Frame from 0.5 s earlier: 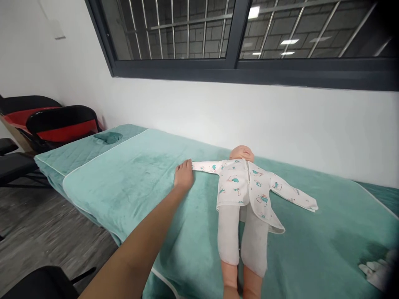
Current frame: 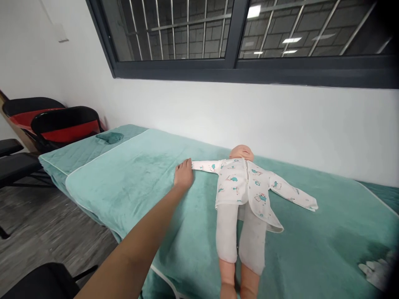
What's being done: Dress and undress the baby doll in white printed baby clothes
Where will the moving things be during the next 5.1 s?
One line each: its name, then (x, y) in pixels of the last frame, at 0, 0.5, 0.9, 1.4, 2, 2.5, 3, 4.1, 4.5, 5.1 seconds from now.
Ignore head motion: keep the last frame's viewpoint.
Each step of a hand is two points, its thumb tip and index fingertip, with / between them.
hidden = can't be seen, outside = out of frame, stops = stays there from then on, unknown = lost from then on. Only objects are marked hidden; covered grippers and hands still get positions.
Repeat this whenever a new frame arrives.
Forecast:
baby doll: (242, 212) (242, 212) (242, 212) (247, 192) stops
white printed baby shirt: (247, 184) (245, 184) (245, 182) (256, 169) (270, 177) stops
white printed baby pants: (380, 272) (380, 272) (380, 272) (380, 272) (380, 272) outside (276, 209) (262, 209) (270, 202) (249, 201)
left hand: (189, 169)/(191, 160) (189, 168)/(192, 162) (209, 175)/(212, 174) (233, 169)/(229, 162) (226, 189)/(225, 172) (224, 186)/(224, 181) (281, 227)/(276, 210) (294, 172)/(289, 147) (297, 108)/(281, 121) (268, 151)/(268, 148)

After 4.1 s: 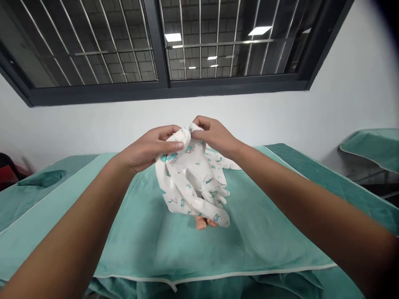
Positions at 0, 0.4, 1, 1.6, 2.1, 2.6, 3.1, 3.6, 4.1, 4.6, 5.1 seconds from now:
white printed baby pants: (190, 176) (193, 171) (187, 177) (195, 180) (193, 175) (196, 173) (193, 177) (193, 176) (195, 190) (211, 231) (214, 228)
left hand: (186, 150)/(188, 140) (183, 122)/(184, 128) (185, 145)/(186, 143) (195, 166)/(201, 155) (196, 169)/(201, 158) (191, 151)/(199, 150) (198, 155)/(202, 150) (194, 158)/(199, 153) (202, 180)/(207, 176) (214, 216)/(213, 212) (221, 213)/(219, 211)
right hand: (193, 135)/(194, 135) (188, 144)/(188, 145) (189, 156)/(187, 159) (199, 134)/(193, 143) (198, 141)/(192, 143) (205, 139)/(195, 145) (199, 154)/(190, 159) (198, 159)/(192, 160) (210, 167)/(204, 168) (220, 219)/(215, 215) (223, 220)/(222, 214)

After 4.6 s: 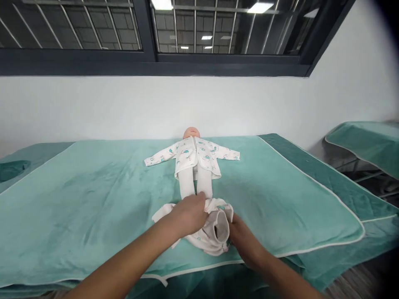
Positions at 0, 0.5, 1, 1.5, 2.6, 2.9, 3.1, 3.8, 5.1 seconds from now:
baby doll: (195, 172) (195, 172) (195, 172) (198, 158) (191, 168) stops
white printed baby pants: (206, 228) (208, 224) (202, 197) (205, 180) (189, 187) (188, 187) stops
left hand: (209, 211)/(207, 206) (217, 208)/(214, 206) (207, 187)/(212, 180) (200, 167)/(207, 161) (191, 164)/(193, 165) (192, 163)/(194, 168) (197, 172)/(199, 174) (196, 175)/(200, 173) (187, 172)/(188, 169)
right hand: (216, 216)/(210, 210) (218, 214)/(216, 208) (222, 192)/(223, 187) (220, 171)/(223, 169) (200, 178)/(206, 181) (194, 179)/(196, 182) (202, 168)/(202, 168) (204, 166)/(204, 166) (191, 183)/(186, 176)

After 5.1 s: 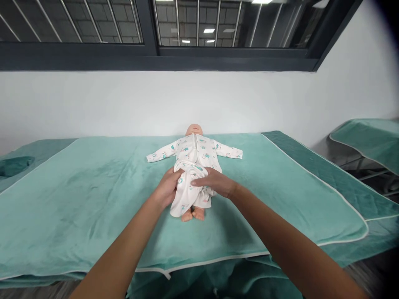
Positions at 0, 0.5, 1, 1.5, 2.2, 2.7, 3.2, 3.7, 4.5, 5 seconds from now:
white printed baby pants: (191, 188) (192, 187) (190, 205) (186, 224) (188, 211) (183, 204) (182, 199) (183, 196) (188, 193) (193, 193)
left hand: (190, 169)/(191, 166) (188, 169)/(191, 167) (188, 200)/(187, 191) (182, 233)/(177, 223) (177, 211)/(180, 202) (170, 197)/(171, 188) (171, 193)/(170, 191) (183, 210)/(181, 207) (167, 183)/(166, 181) (190, 168)/(190, 159)
right hand: (194, 181)/(189, 174) (191, 188)/(187, 182) (190, 193)/(193, 190) (193, 203)/(193, 195) (188, 210)/(193, 197) (191, 205)/(192, 196) (190, 194)/(192, 191) (190, 192)/(196, 191) (192, 191)/(197, 184) (199, 167)/(203, 162)

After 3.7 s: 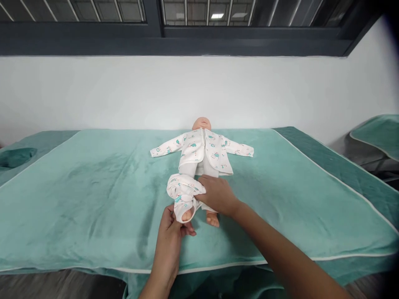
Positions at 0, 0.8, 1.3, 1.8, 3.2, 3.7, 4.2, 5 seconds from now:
white printed baby shirt: (204, 150) (204, 150) (205, 144) (201, 145) (203, 140) stops
white printed baby pants: (187, 195) (193, 193) (198, 193) (198, 193) (204, 187) (201, 190) (200, 184) (199, 184)
left hand: (188, 213)/(185, 209) (170, 181)/(169, 179) (196, 165)/(195, 155) (165, 151)/(166, 153) (193, 170)/(189, 169) (187, 172)/(185, 177) (187, 151)/(184, 156) (184, 153)/(184, 158)
right hand: (196, 192)/(202, 191) (199, 193)/(204, 184) (206, 165)/(210, 159) (240, 147)/(237, 155) (220, 167)/(221, 166) (220, 170)/(226, 175) (220, 154)/(222, 157) (219, 161)/(220, 162)

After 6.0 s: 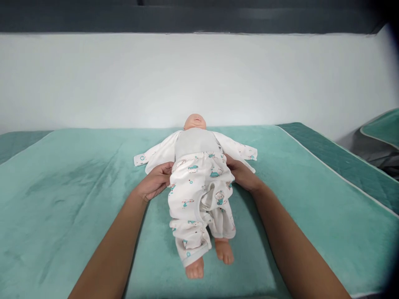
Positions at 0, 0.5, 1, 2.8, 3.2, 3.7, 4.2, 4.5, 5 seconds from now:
left hand: (178, 181)/(181, 169) (179, 176)/(179, 167) (186, 168)/(181, 165) (190, 172)/(187, 162) (192, 174)/(191, 166) (190, 174)/(192, 170) (187, 170)/(190, 166) (180, 163)/(179, 159) (183, 166)/(181, 164)
right hand: (220, 173)/(213, 164) (217, 169)/(213, 164) (212, 160)/(217, 159) unknown

